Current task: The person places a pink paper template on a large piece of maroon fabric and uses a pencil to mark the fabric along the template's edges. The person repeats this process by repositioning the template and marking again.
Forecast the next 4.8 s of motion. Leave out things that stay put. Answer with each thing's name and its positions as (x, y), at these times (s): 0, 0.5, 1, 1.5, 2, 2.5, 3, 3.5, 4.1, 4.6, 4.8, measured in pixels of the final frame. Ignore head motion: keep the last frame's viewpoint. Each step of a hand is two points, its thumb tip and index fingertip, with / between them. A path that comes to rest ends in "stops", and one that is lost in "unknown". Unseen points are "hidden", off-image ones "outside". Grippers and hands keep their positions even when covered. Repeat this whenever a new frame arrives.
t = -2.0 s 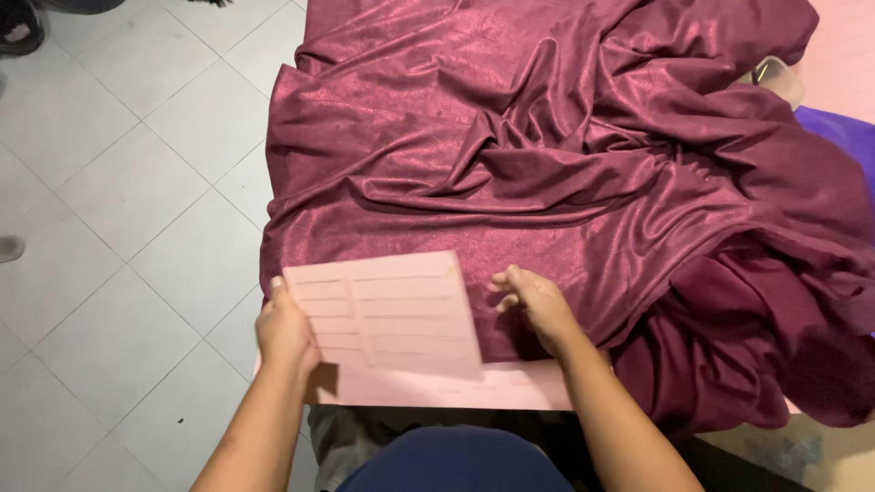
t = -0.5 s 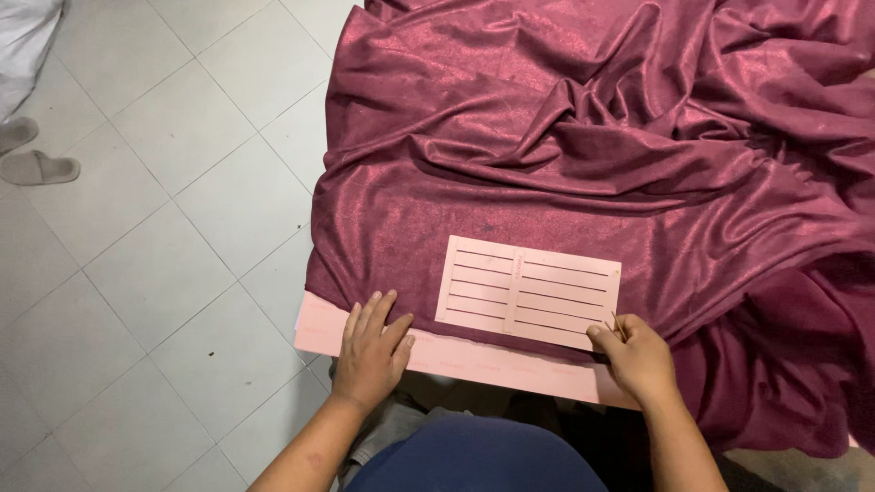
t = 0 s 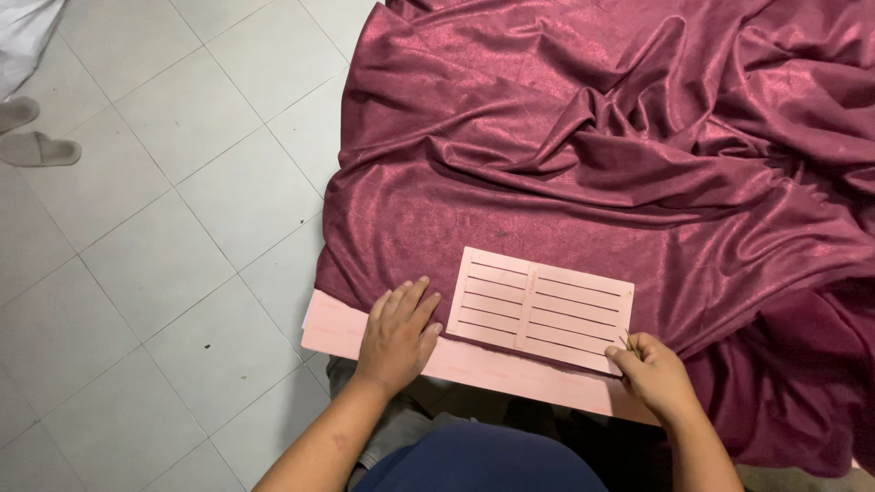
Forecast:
pink slotted paper template: (541, 310) (555, 323) (593, 341) (552, 324) (491, 286) (487, 285) (491, 289) (476, 297) (497, 326) (510, 341) (504, 332)
large shiny maroon fabric: (656, 184) (656, 184) (656, 184) (656, 184) (632, 188) (640, 191) (649, 197) (669, 199) stops
thin marking pencil: (628, 344) (633, 357) (684, 369) (648, 362) (704, 372) (759, 397) (747, 457) (666, 311) (632, 376) (625, 360) (652, 351)
left hand: (439, 327)/(436, 294) (356, 266)/(295, 253) (353, 279)/(346, 268) (448, 332)/(449, 305) (426, 290)/(424, 282) (420, 286)/(417, 280) (421, 293)/(420, 288) (405, 302)/(404, 294) (426, 321)/(426, 317) (431, 337)/(426, 348) (424, 326)/(411, 337)
right hand: (608, 346)/(614, 355) (619, 358)/(624, 368) (664, 372)/(670, 388) (626, 363)/(623, 366) (676, 344)/(688, 353) (720, 378)/(723, 377) (725, 426)/(728, 441) (646, 320)/(653, 301) (622, 377)/(624, 358) (617, 361)/(620, 342) (631, 353)/(647, 336)

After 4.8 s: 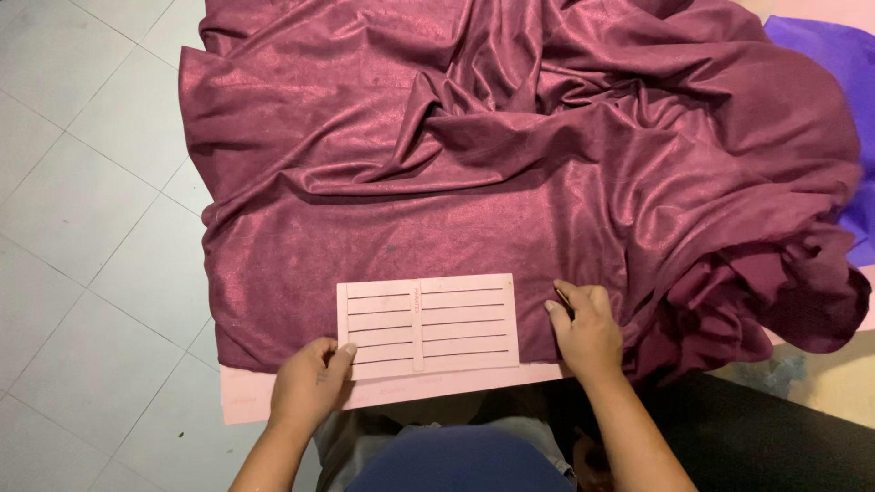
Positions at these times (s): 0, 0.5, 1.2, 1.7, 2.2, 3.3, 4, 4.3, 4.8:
pink slotted paper template: (428, 325) (430, 323) (443, 306) (446, 309) (447, 308) (441, 312) stops
thin marking pencil: (565, 297) (588, 311) (560, 306) (553, 319) (551, 325) (551, 339) stops
left hand: (348, 349)/(341, 362) (306, 337)/(280, 310) (362, 335)/(359, 322) (362, 337)/(359, 308) (361, 341)/(359, 320) (356, 345)/(353, 333) (358, 347)/(355, 334) stops
right hand: (547, 305)/(557, 283) (561, 321)/(581, 296) (535, 315)/(535, 304) (535, 327)/(540, 310) (536, 335)/(537, 312) (538, 345)/(533, 323) stops

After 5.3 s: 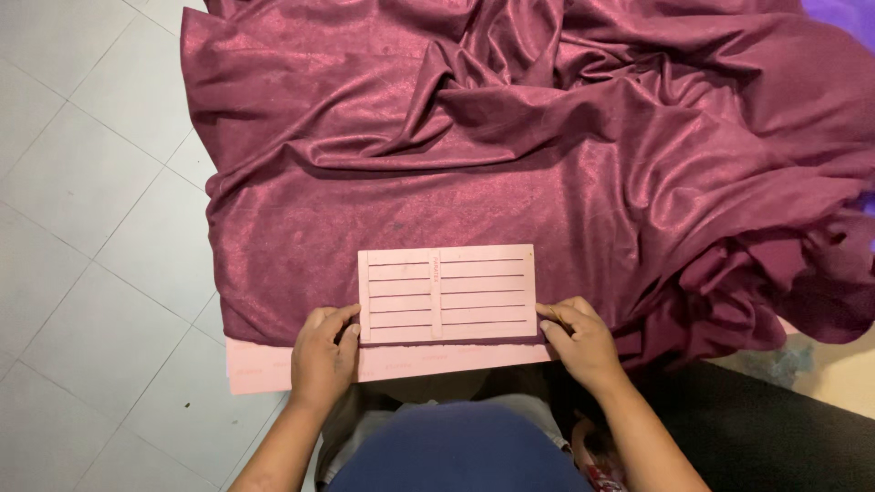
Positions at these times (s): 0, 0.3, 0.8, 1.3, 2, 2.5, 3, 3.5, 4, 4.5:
thin marking pencil: (555, 321) (556, 315) (558, 312) (525, 285) (401, 272) (398, 273) (391, 271) (409, 269) (546, 265) (494, 266)
left hand: (355, 327)/(358, 308) (349, 321)/(358, 305) (385, 334)/(388, 313) (441, 359)/(442, 317) (437, 360)/(440, 320) (437, 359)/(443, 310) (433, 358)/(439, 308) (434, 358)/(438, 317) (445, 345)/(447, 288) (440, 343)/(447, 288)
right hand: (547, 326)/(539, 306) (540, 323)/(539, 304) (543, 318)/(544, 299) (518, 289)/(518, 285) (410, 270)/(409, 264) (403, 277)/(405, 266) (397, 275)/(399, 265) (415, 272)/(416, 264) (551, 262)/(551, 260) (490, 272)/(494, 265)

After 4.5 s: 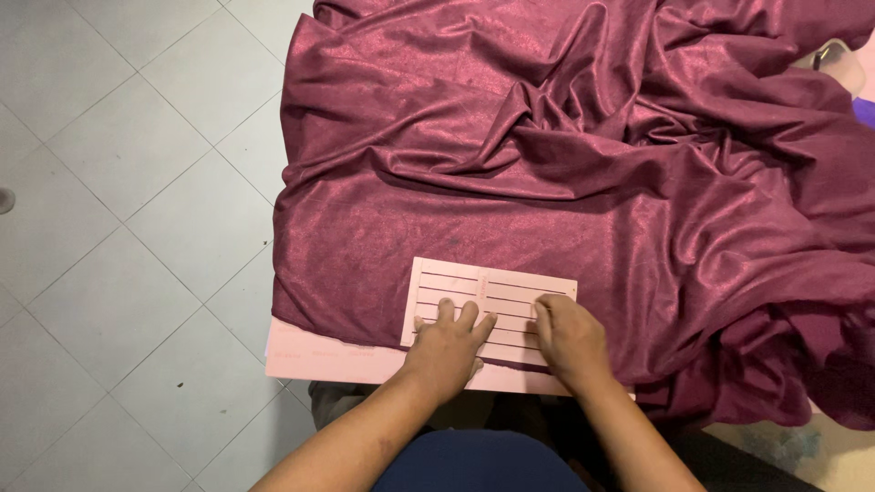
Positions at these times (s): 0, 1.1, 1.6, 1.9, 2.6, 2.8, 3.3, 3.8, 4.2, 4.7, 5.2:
thin marking pencil: (541, 302) (503, 301) (498, 304) (583, 312) (641, 338) (622, 338) (589, 327) (585, 338) (587, 335) (587, 326) (585, 341)
left hand: (478, 368)/(492, 315) (477, 367)/(489, 317) (479, 363)/(492, 314) (481, 356)/(491, 315) (487, 340)/(493, 319) (483, 346)/(534, 320) (491, 348)/(542, 321) (501, 349)/(542, 320) (499, 350)/(542, 320) (507, 355)/(563, 320) (508, 352)/(562, 318)
right hand: (538, 307)/(541, 301) (499, 304)/(500, 300) (499, 309)/(499, 303) (568, 306)/(568, 305) (638, 330)/(626, 322) (617, 336)/(609, 326) (586, 328)/(581, 318) (580, 340)/(576, 333) (579, 335)/(576, 328) (590, 330)/(583, 317) (582, 340)/(576, 332)

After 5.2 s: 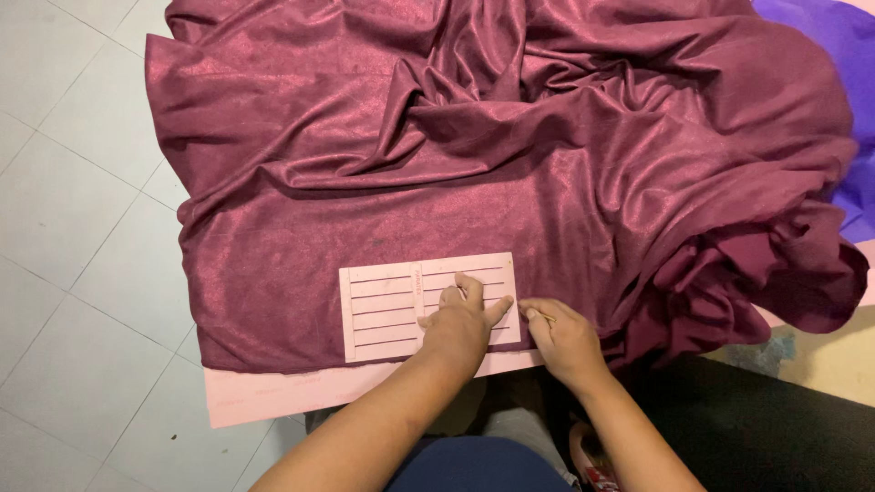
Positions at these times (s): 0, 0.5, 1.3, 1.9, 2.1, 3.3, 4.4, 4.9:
thin marking pencil: (535, 310) (535, 326) (537, 349) (487, 352) (491, 352) (389, 357) (370, 356) (401, 353)
left hand: (462, 340)/(509, 292) (462, 341)/(510, 293) (456, 334)/(489, 303) (433, 330)/(433, 320) (427, 331)/(427, 329) (376, 337)/(401, 313) (380, 341)/(404, 310) (384, 330)/(406, 311)
right hand: (531, 311)/(525, 302) (534, 330)/(527, 320) (532, 349)/(526, 342) (486, 357)/(483, 347) (489, 355)/(483, 349) (403, 365)/(393, 359) (382, 365)/(369, 360) (408, 361)/(402, 353)

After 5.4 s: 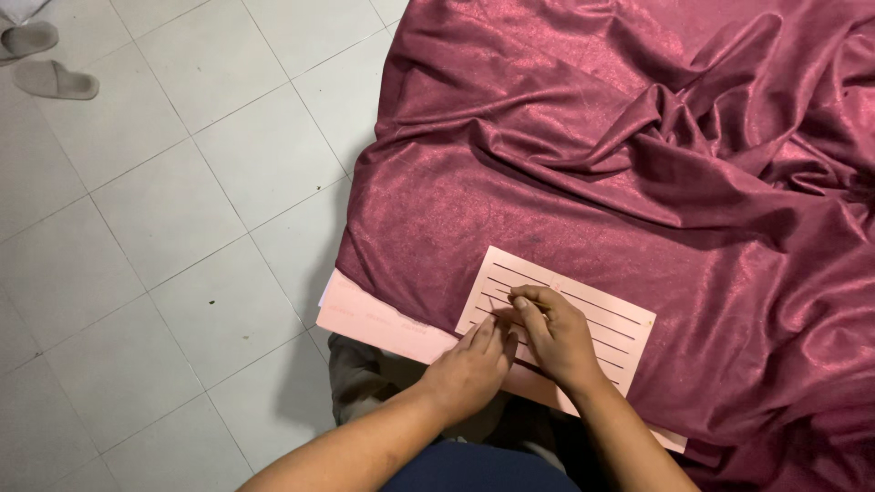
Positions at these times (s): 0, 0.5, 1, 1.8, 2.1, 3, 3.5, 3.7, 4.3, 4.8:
thin marking pencil: (506, 299) (494, 281) (477, 314) (474, 340) (488, 287) (532, 298) (501, 297) (518, 309) (550, 318) (494, 307)
left hand: (497, 365)/(505, 331) (498, 377)/(506, 343) (505, 384)/(510, 340) (505, 381)/(508, 348) (503, 392)/(505, 345) (502, 372)/(507, 348) (494, 364)/(508, 338) (495, 363)/(506, 338) (488, 363)/(507, 330) (482, 371)/(487, 351)
right hand: (521, 302)/(514, 293) (498, 286)/(495, 278) (483, 321)/(480, 309) (479, 349)/(471, 336) (498, 294)/(494, 284) (534, 298)/(533, 291) (505, 303)/(500, 297) (519, 315)/(519, 307) (541, 320)/(544, 315) (499, 310)/(497, 302)

